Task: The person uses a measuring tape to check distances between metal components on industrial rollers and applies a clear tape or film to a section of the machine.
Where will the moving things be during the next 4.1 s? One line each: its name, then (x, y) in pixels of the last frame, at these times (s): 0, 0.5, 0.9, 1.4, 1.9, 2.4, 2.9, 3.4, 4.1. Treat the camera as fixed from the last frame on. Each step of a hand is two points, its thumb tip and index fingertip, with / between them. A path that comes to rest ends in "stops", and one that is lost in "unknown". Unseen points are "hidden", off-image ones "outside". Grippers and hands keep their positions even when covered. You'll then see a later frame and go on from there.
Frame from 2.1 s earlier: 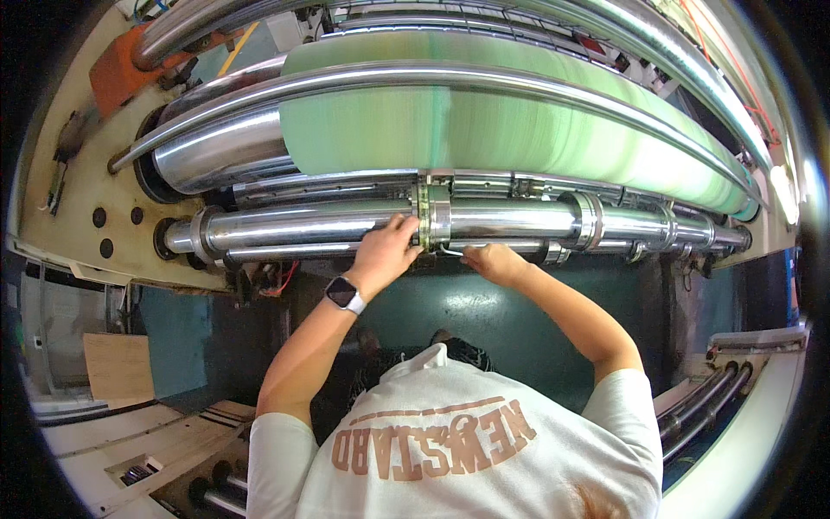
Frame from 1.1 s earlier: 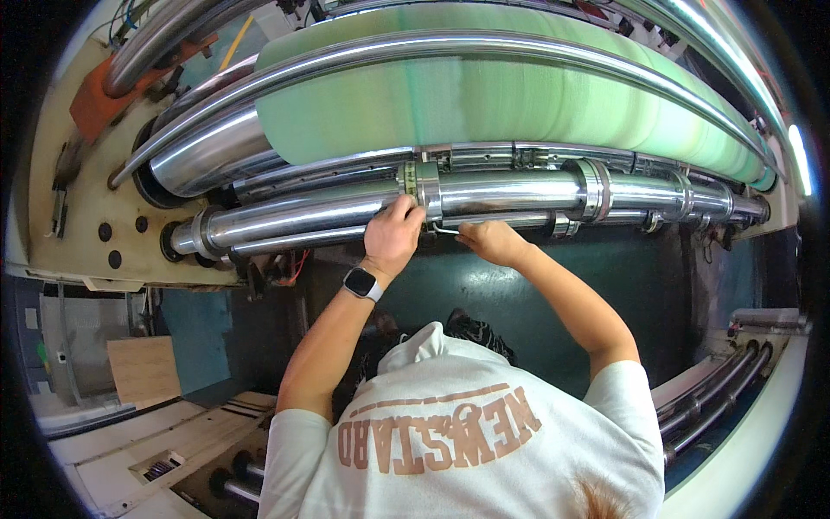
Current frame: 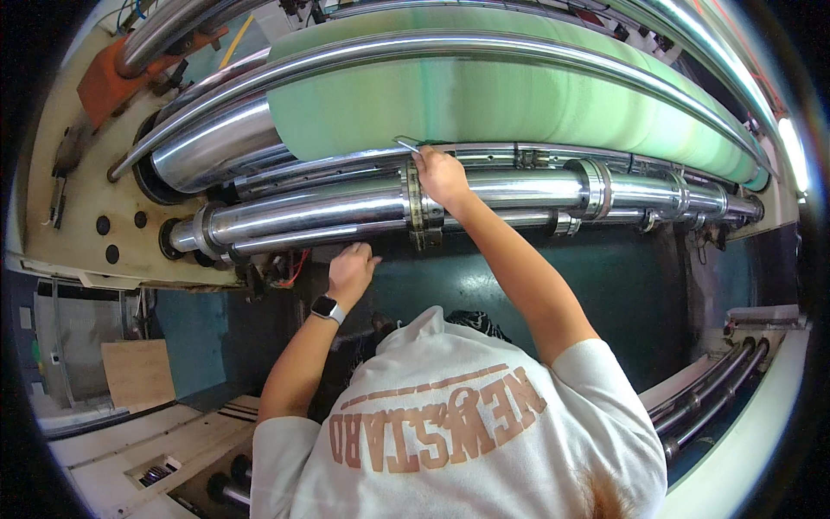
metal hex key: (409, 145) (408, 154) (408, 152) (454, 216) (453, 205) (446, 235) (423, 230) (559, 363) (428, 505)
green tape measure: hidden hidden hidden hidden hidden (345, 274) (365, 287) (512, 332) (570, 377)
left hand: (375, 259)/(367, 259) (408, 219)/(395, 170) (407, 219)/(398, 163) (412, 230)/(407, 160) (412, 228)/(406, 161) (361, 277)/(349, 247) (369, 298)/(370, 280) (510, 346)/(515, 334) (555, 398)/(558, 396)
right hand: (418, 157)/(425, 159) (415, 163)/(422, 163) (418, 164)/(423, 162) (458, 234)/(465, 228) (459, 221)/(466, 215) (450, 241)/(460, 244) (427, 236)/(436, 239) (544, 369)/(546, 369) (417, 514)/(415, 514)

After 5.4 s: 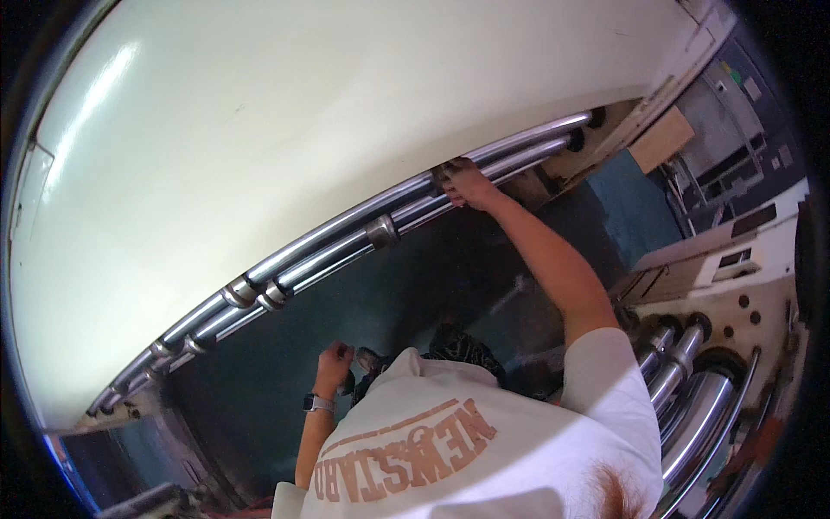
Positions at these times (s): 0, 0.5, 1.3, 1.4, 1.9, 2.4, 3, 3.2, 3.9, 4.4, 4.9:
metal hex key: (445, 175) (442, 185) (438, 199) (440, 198) (434, 204) (427, 210) (331, 312) (335, 309) (293, 307) (463, 183) hidden
green tape measure: (346, 381) (356, 390) (367, 314) (368, 310) (349, 335) (337, 345) (339, 361) (336, 367) (285, 366) (214, 351) (218, 334)
left hand: (351, 351)/(348, 350) (355, 357)/(351, 360) (384, 278)/(376, 279) (385, 272)/(377, 274) (377, 291)/(364, 269) (360, 305)/(353, 294) (366, 330)/(330, 281) (368, 340)/(339, 287) (314, 335)/(308, 323) (233, 326)/(234, 325) (228, 306)/(224, 297)
right hand: (439, 163)/(443, 177) (463, 168)/(461, 163) (450, 211)/(444, 203) (453, 205)/(442, 193) (426, 215)/(428, 203) (414, 180)/(422, 169) (346, 340)/(334, 313) (348, 345)/(337, 323) (305, 332)/(305, 324) (445, 193)/(448, 194) (437, 184)/(443, 172)

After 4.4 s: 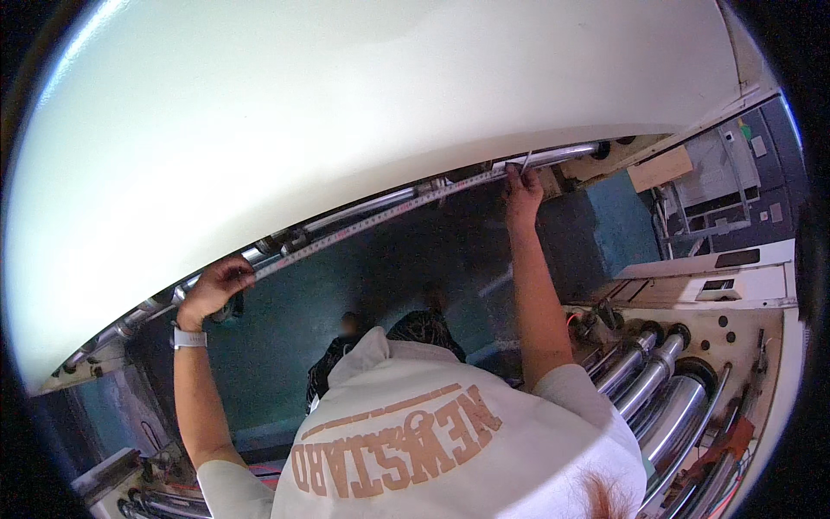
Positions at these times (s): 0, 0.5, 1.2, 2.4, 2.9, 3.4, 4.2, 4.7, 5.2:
metal hex key: (525, 163) hidden hidden (518, 149) (526, 145) (522, 145) (465, 186) (461, 191) (487, 174)
green tape measure: (226, 308) (224, 285) (240, 277) (233, 273) (235, 273) (233, 275) (223, 284) stops
left hand: (252, 277)/(252, 275) (243, 252)/(237, 241) (250, 240)/(248, 240) (252, 235)/(256, 236) (252, 236)/(257, 233) (251, 237)/(256, 234) (241, 244)/(245, 237) (240, 243)/(241, 239) (244, 242)/(244, 232)
right hand: (507, 168)/(507, 170) (497, 158)/(502, 148) (506, 163)/(509, 154) (504, 153)/(506, 144) (501, 166)/(510, 146) (502, 160)/(506, 145) (490, 173)/(482, 181) (483, 165)/(472, 176) (493, 160)/(499, 156)

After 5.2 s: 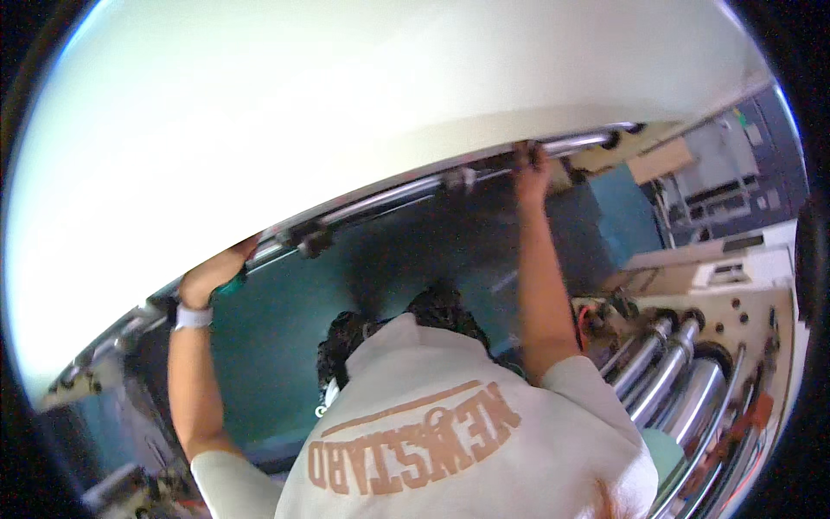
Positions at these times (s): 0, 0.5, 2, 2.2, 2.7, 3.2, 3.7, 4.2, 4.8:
metal hex key: (516, 160) (544, 143) (542, 143) (542, 140) (546, 139) (545, 137) (550, 141) stops
left hand: (257, 233)/(256, 223) (268, 222)/(256, 237) (268, 220)/(263, 226) (266, 222)/(263, 221) (268, 224)/(266, 227) (269, 227)/(270, 229) stops

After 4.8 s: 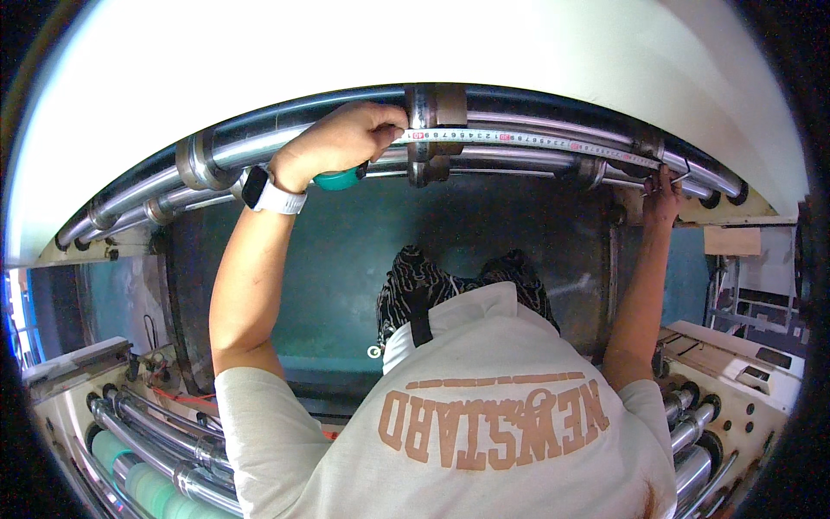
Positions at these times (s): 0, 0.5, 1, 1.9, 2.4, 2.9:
metal hex key: (680, 176) (680, 177) (677, 176) (651, 180) (648, 165) hidden
green tape measure: (338, 176) (338, 177) (338, 181) (346, 243) (389, 314) (401, 316)
left hand: (399, 135)/(403, 136) (401, 135)/(404, 137) (402, 137)/(405, 140) (386, 219)/(381, 217) (416, 282)/(410, 281) (426, 281)/(420, 278)
right hand: (663, 167)/(666, 171) (658, 172)/(663, 175) (659, 166)/(661, 170) (647, 193)/(644, 190) (651, 167)/(646, 159) (656, 156)/(656, 139)

